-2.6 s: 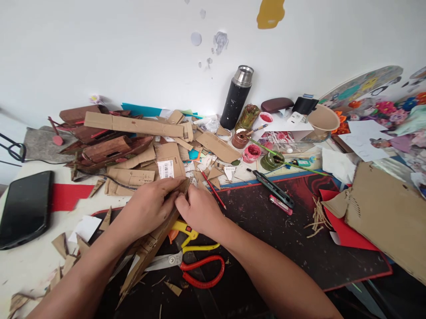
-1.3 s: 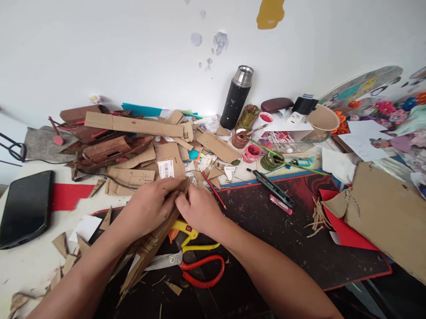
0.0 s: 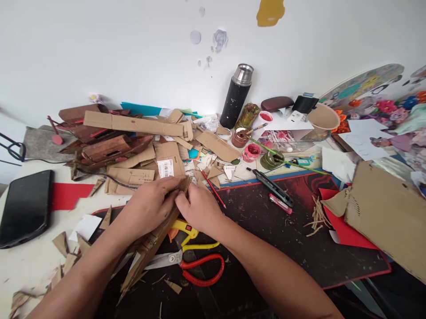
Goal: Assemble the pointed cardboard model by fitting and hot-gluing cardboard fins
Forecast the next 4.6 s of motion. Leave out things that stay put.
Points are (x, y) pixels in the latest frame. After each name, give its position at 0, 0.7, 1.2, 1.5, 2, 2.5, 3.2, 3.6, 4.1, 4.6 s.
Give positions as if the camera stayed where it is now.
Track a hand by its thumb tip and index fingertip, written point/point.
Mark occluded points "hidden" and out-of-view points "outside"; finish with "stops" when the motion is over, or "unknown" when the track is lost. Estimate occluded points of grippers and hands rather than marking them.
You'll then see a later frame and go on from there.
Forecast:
left hand: (177, 191)/(184, 194) (178, 191)/(186, 191) (178, 191)/(188, 187) (178, 191)/(188, 187) (178, 191)/(188, 187) (178, 191)/(188, 186) (178, 191)/(187, 189) stops

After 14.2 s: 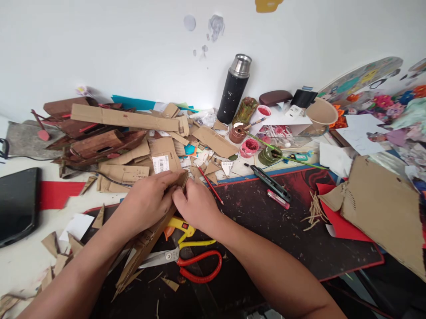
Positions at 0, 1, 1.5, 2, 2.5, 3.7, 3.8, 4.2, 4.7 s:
left hand: (173, 188)/(183, 186) (173, 189)/(182, 186) (173, 188)/(182, 186) (173, 188)/(184, 183) (173, 188)/(183, 183) (173, 189)/(183, 183) (173, 189)/(183, 183) (173, 189)/(184, 181) (173, 188)/(185, 176)

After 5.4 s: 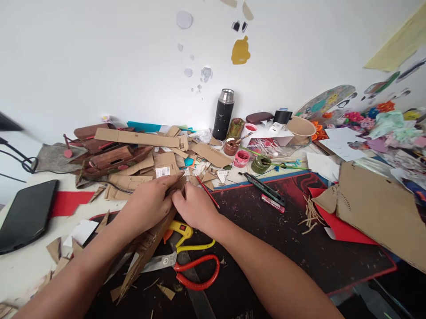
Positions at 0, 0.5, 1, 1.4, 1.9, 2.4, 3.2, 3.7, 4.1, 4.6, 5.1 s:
pointed cardboard model: (153, 235) (160, 230) (161, 223) (167, 200) (175, 207) (176, 206) (172, 202) (177, 202) (176, 203) (178, 203) (172, 188)
left hand: (171, 194)/(183, 181) (178, 189)/(185, 171) (178, 184)/(183, 171) (171, 171)/(172, 156) (177, 175)/(176, 162) (178, 175)/(177, 163) (175, 176)/(175, 165) (179, 176)/(178, 167) (179, 178)/(178, 167) (180, 177)/(182, 167) (168, 168)/(168, 160)
right hand: (175, 191)/(177, 198) (177, 185)/(180, 192) (179, 177)/(180, 185) (181, 166)/(183, 181) (180, 167)/(185, 181) (179, 168)/(186, 182) (183, 165)/(186, 180) (181, 166)/(183, 179) (183, 164)/(186, 178) (185, 164)/(188, 179) (179, 167)/(183, 181)

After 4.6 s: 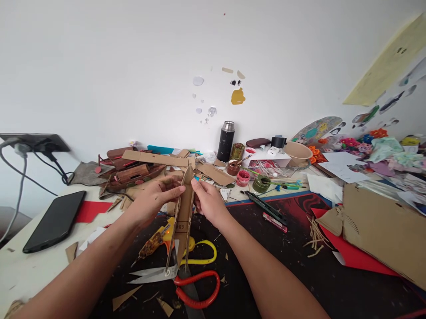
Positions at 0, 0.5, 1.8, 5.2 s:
pointed cardboard model: (184, 213) (180, 198) (180, 192) (176, 196)
left hand: (188, 187)/(190, 181) (179, 179)/(179, 174) (184, 184)/(181, 179) (158, 165)/(157, 162)
right hand: (192, 178)/(193, 193) (188, 179)/(190, 193) (183, 186)/(185, 195) (176, 194)/(182, 203)

